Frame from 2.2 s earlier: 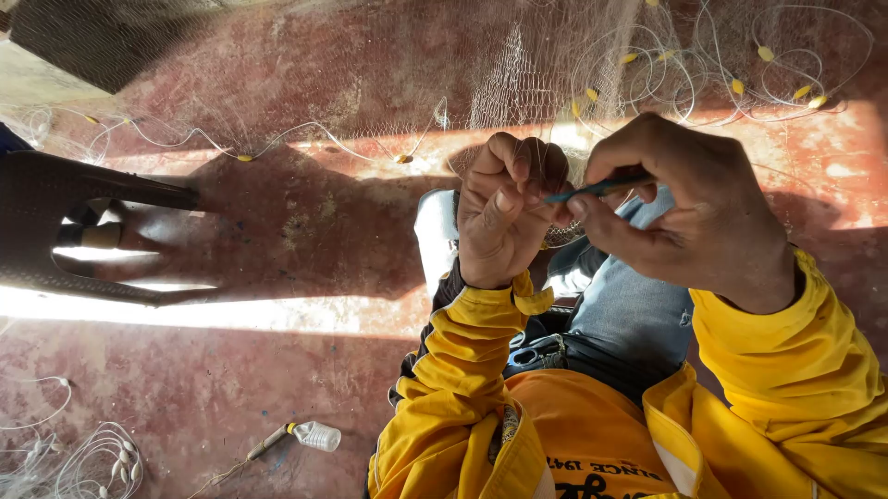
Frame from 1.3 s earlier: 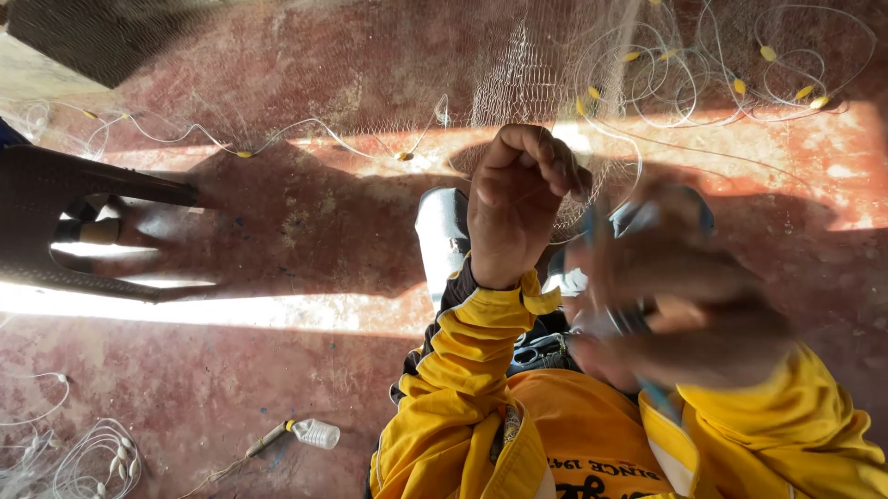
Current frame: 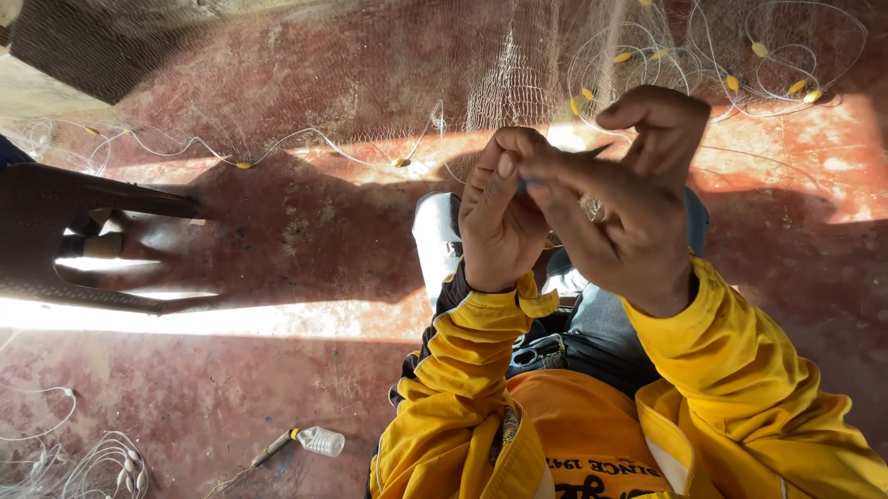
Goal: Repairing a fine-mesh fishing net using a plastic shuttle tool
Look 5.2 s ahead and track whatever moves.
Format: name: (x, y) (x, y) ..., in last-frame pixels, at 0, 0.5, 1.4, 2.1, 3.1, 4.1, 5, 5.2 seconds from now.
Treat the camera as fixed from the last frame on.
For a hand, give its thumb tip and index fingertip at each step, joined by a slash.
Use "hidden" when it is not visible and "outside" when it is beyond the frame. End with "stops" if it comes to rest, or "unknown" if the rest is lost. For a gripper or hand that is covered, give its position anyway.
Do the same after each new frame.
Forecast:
blue plastic netting shuttle: (544, 182) (621, 204) (755, 305) (641, 368) (607, 442) stops
blue-handled scissors: (531, 352) (531, 352) (531, 352) (531, 352) (531, 352) (542, 322) (623, 180) (634, 181)
fine-mesh fishing net with yellow floats: (530, 104) (527, 102) (527, 104) (535, 98) (534, 102) (509, 97) (530, 105) (533, 103)
left hand: (511, 162)/(531, 159) (536, 177)/(513, 156) (519, 168)/(490, 178) (501, 166)/(489, 156) (450, 176)/(451, 156) (428, 165)/(437, 143) (517, 202)/(522, 188) (528, 206)/(532, 196)
right hand: (530, 170)/(528, 151) (588, 229)/(574, 182) (675, 302)/(646, 290) (639, 352)/(609, 287) (588, 345)/(562, 337) (560, 349)/(539, 326) (650, 172)/(636, 147) (658, 169)/(644, 148)

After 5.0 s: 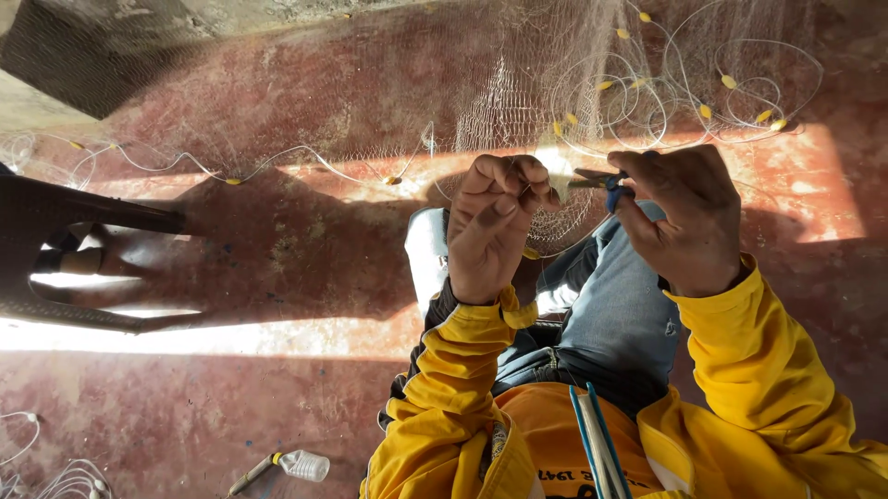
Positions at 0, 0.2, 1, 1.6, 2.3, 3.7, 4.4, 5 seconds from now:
blue plastic netting shuttle: (597, 441) (597, 441) (597, 441) (597, 441) (597, 441) (597, 441) (630, 456) (713, 184)
blue-handled scissors: (605, 182) (615, 181) (623, 178) (626, 178) (626, 178) (492, 374) (520, 353) hidden
fine-mesh fishing net with yellow floats: (520, 114) (523, 111) (528, 117) (532, 117) (534, 116) (515, 100) (522, 89) (529, 98)
left hand: (509, 203)/(514, 190) (519, 206)/(522, 196) (534, 211)/(538, 200) (536, 211)/(540, 200) (538, 205)/(541, 197) (423, 181)/(427, 154) (521, 183)/(526, 162) (593, 149)/(588, 143)
right hand: (629, 179)/(616, 156) (636, 176)/(623, 156) (660, 166)/(635, 148) (675, 164)/(637, 149) (673, 165)/(639, 150) (498, 382)/(491, 370) (650, 433)/(595, 431) (672, 178)/(668, 175)

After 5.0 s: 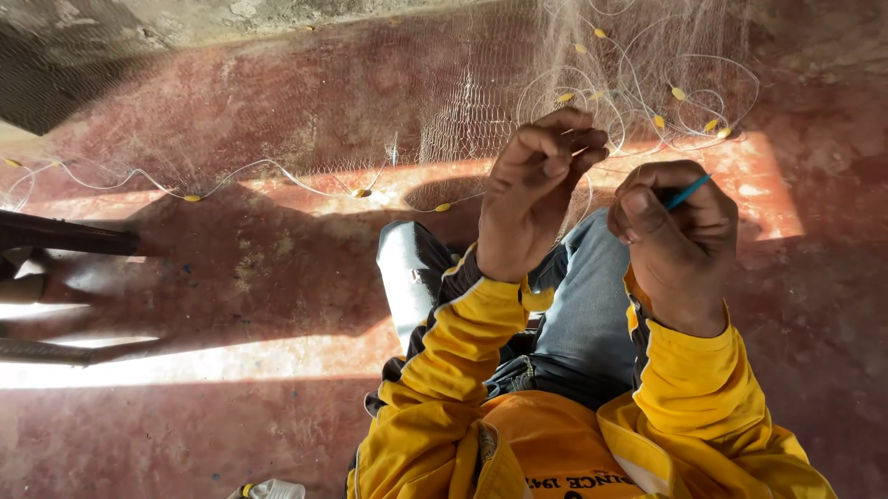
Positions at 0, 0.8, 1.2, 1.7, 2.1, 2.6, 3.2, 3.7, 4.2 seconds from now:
blue plastic netting shuttle: (677, 198) (719, 221) (723, 219) (710, 187) (707, 228) (681, 228) (639, 232) (636, 225) (670, 217)
fine-mesh fishing net with yellow floats: (499, 118) (537, 100) (538, 100) (522, 109) (521, 107) (522, 109) (525, 107) (524, 114) (524, 120)
left hand: (563, 167)/(559, 162) (627, 115)/(643, 68) (532, 159)/(550, 106) (546, 160)/(565, 144) (566, 208)/(585, 195) (579, 198)/(602, 166) (549, 156)/(566, 145) (520, 200)/(530, 197) (570, 229)/(578, 220)
right hand: (639, 194)/(636, 191) (671, 227)/(681, 214) (679, 226)/(676, 217) (672, 185)/(664, 174) (660, 206)/(653, 188) (633, 199)/(621, 189) (593, 208)/(585, 197) (592, 205)/(586, 179) (610, 208)/(627, 204)

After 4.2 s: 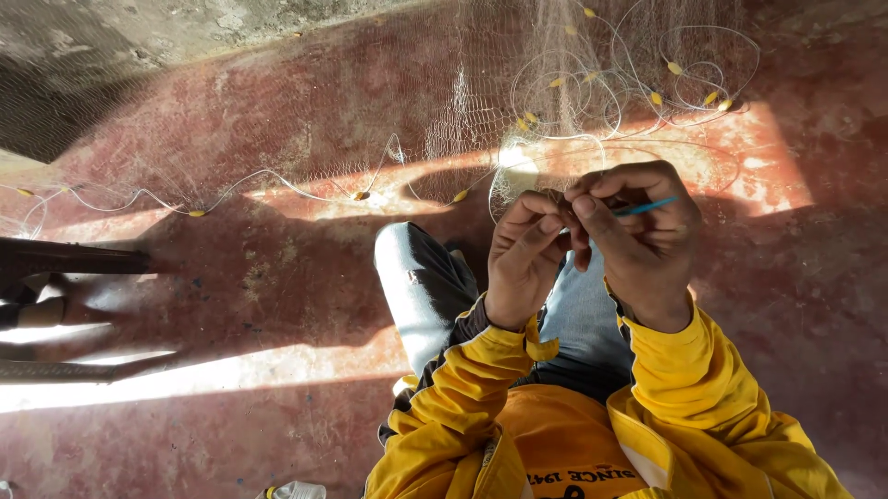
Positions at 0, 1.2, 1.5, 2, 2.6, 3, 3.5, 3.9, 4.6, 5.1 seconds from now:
blue plastic netting shuttle: (638, 209) (649, 229) (656, 242) (668, 236) (652, 232) (651, 232) (647, 233) (649, 230) (678, 225) (673, 224)
fine-mesh fishing net with yellow floats: (493, 118) (502, 120) (501, 117) (505, 108) (508, 103) (503, 105) (506, 99) (505, 104) (490, 114) (480, 117)
left hand: (550, 223)/(558, 214) (474, 200)/(489, 195) (490, 170)/(541, 147) (420, 178)/(439, 160) (400, 214)/(416, 228) (404, 225)/(424, 241) (406, 212)/(427, 230) (420, 210)/(441, 225) (444, 184)/(462, 174) (444, 190)/(462, 179)
right hand: (584, 202)/(600, 197) (601, 225)/(618, 207) (608, 244)/(622, 226) (619, 239)/(634, 218) (608, 234)/(622, 216) (605, 234)/(623, 216) (603, 234)/(619, 221) (603, 228)/(610, 213) (633, 227)/(651, 207) (627, 224)/(645, 205)

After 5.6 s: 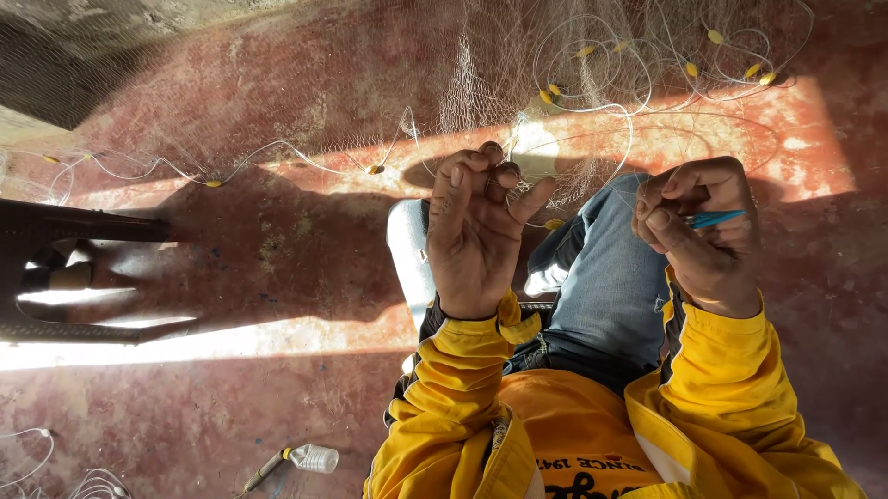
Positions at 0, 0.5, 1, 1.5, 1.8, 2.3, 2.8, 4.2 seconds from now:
blue plastic netting shuttle: (708, 219) (703, 218) (695, 215) (696, 214) (701, 212) (737, 138) (540, 199) (685, 211)
fine-mesh fishing net with yellow floats: (502, 97) (502, 97) (506, 98) (505, 97) (509, 97) (506, 101) (495, 111) (488, 123)
left hand: (463, 177)/(479, 168) (463, 183)/(481, 179) (477, 180)/(493, 168) (499, 172)/(505, 137) (500, 190)/(515, 180) (467, 202)/(477, 196) (467, 240)/(477, 233) (522, 231)/(496, 219)
right hand: (657, 215)/(678, 195) (651, 217)/(673, 195) (646, 212)/(666, 193) (647, 207)/(667, 190) (651, 205)/(672, 188) (725, 139)/(721, 71) (547, 197)/(526, 182) (612, 221)/(621, 207)

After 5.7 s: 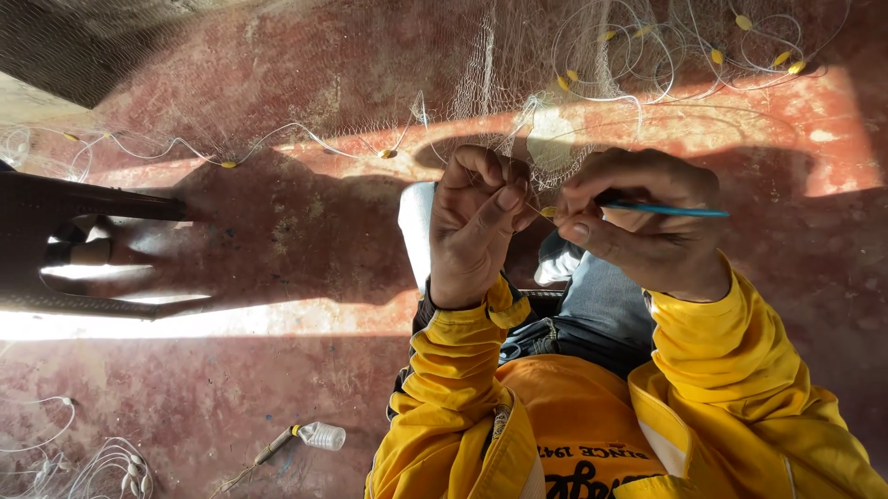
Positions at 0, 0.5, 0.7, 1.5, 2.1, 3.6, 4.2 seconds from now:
blue plastic netting shuttle: (652, 208) (614, 233) (598, 232) (622, 182) (600, 204) (602, 334) (624, 337)
fine-mesh fishing net with yellow floats: (513, 91) (520, 89) (521, 89) (521, 92) (507, 101) (498, 102) (496, 102)
left hand: (515, 195)/(495, 185) (520, 200)/(496, 191) (524, 196)/(501, 186) (523, 186)/(509, 176) (519, 190)/(500, 180) (501, 178)/(483, 192) (515, 185)/(492, 194)
right hand: (565, 224)/(578, 198) (547, 181)/(546, 176) (548, 176)/(547, 176) (572, 164)/(566, 157) (556, 172)/(551, 163) (534, 300)/(515, 279) (543, 299)/(516, 297)

